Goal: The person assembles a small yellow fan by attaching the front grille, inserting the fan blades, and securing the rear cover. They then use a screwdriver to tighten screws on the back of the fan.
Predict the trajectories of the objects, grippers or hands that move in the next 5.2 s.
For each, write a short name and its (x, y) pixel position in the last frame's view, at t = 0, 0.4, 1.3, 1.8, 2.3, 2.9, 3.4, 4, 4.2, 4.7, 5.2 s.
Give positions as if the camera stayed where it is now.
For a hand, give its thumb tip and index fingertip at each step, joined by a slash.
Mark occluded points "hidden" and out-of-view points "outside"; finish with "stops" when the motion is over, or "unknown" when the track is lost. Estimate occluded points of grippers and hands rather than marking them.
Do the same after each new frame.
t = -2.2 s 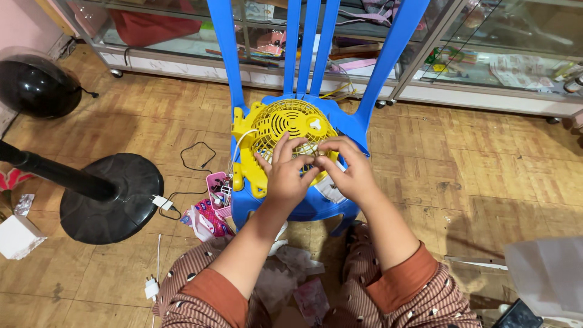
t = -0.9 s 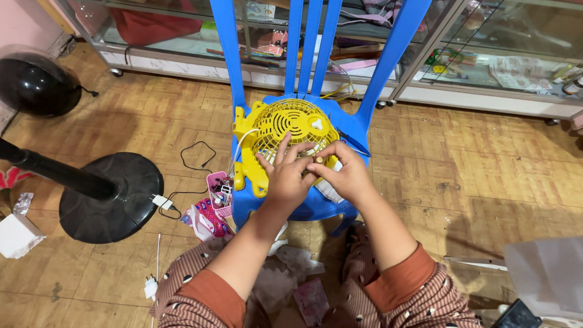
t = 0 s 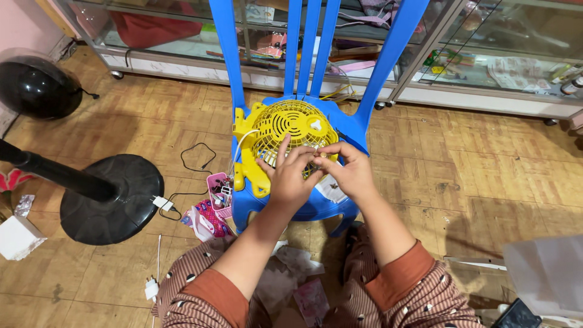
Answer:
small screwdriver: (319, 158) (319, 158) (316, 154) (332, 154) (351, 145) (340, 152) (343, 162) (346, 174) (353, 165) (342, 161) (341, 162)
left hand: (320, 172)/(317, 160) (320, 170)/(318, 160) (312, 169)/(313, 162) (316, 175)/(318, 164) (301, 176)/(301, 148) (256, 163)/(250, 134) (263, 168)/(257, 140) (261, 180)/(259, 179) (284, 187)/(280, 185) (307, 198)/(307, 182) (310, 201)/(310, 180)
right hand: (317, 161)/(320, 151) (319, 164)/(317, 150) (314, 160)/(315, 147) (337, 143)/(348, 139) (343, 147)/(348, 140) (331, 156)/(334, 144) (337, 186)/(340, 180) (343, 181)/(344, 176) (341, 170)/(342, 169) (326, 168)/(324, 166) (326, 166)/(326, 166)

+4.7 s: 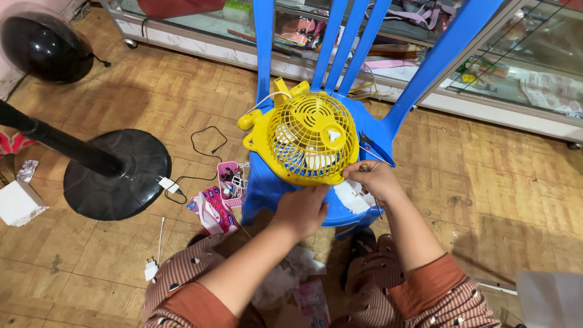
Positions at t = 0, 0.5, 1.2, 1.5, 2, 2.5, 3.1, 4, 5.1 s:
small screwdriver: (365, 169) (364, 170) (348, 170) (357, 168) (367, 162) (376, 160) (379, 155) (370, 155) (367, 157)
left hand: (326, 206)/(327, 188) (329, 210)/(331, 187) (334, 212)/(335, 188) (334, 213)/(334, 194) (333, 213)/(334, 190) (336, 210)/(335, 176) (342, 197)/(340, 174) (340, 210)/(339, 188) (338, 173)/(340, 168)
right hand: (348, 174)/(346, 173) (348, 172)/(347, 172) (336, 176)/(346, 174) (343, 173)/(346, 174) (355, 163)/(354, 162) (396, 142)/(394, 134) (389, 142)/(392, 129) (366, 150)/(371, 135) (362, 152)/(368, 139)

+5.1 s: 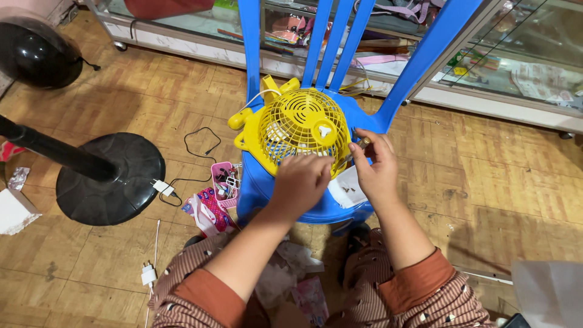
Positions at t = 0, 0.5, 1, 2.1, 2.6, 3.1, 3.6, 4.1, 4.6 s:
left hand: (329, 167)/(331, 163) (331, 157)/(333, 152) (347, 163)/(341, 158) stops

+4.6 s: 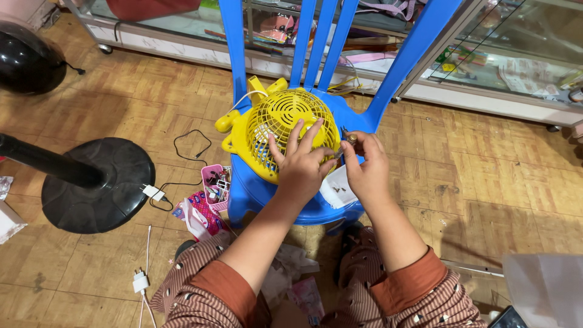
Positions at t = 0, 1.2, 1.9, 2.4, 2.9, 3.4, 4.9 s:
right hand: (344, 144)/(349, 138) (342, 148)/(346, 133) (333, 149)/(342, 140) (334, 148)/(344, 136) (340, 152)/(344, 134) (347, 150)/(345, 135) (335, 152)/(344, 139)

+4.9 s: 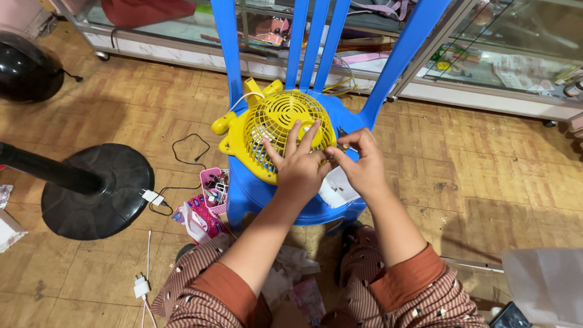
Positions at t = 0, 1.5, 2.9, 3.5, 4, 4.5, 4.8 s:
left hand: (331, 167)/(326, 158) (330, 163)/(326, 155) (328, 164)/(324, 163) (327, 162)/(323, 162) (316, 160)/(316, 157) (313, 161)/(312, 159) (312, 163)/(312, 161)

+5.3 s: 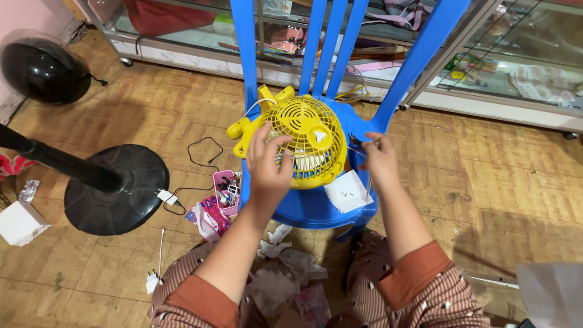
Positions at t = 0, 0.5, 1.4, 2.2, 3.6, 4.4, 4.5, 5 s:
small yellow fan: (298, 141) (295, 143) (282, 149) (293, 167) (285, 156) (279, 166) stops
small screwdriver: (371, 173) (351, 160) (337, 156) (334, 199) (348, 189) (346, 184) (347, 184) (352, 180)
left hand: (286, 153)/(286, 139) (268, 159)/(257, 139) (290, 175)/(261, 142) (278, 192)/(279, 150) (259, 182)/(266, 153) (255, 198)/(259, 168) (255, 207)/(259, 168) (288, 208)/(271, 170)
right hand: (367, 141)/(367, 132) (339, 164)/(343, 151) (328, 156)/(328, 146) (326, 204)/(326, 193) (343, 194)/(343, 188) (341, 189)/(345, 182) stops

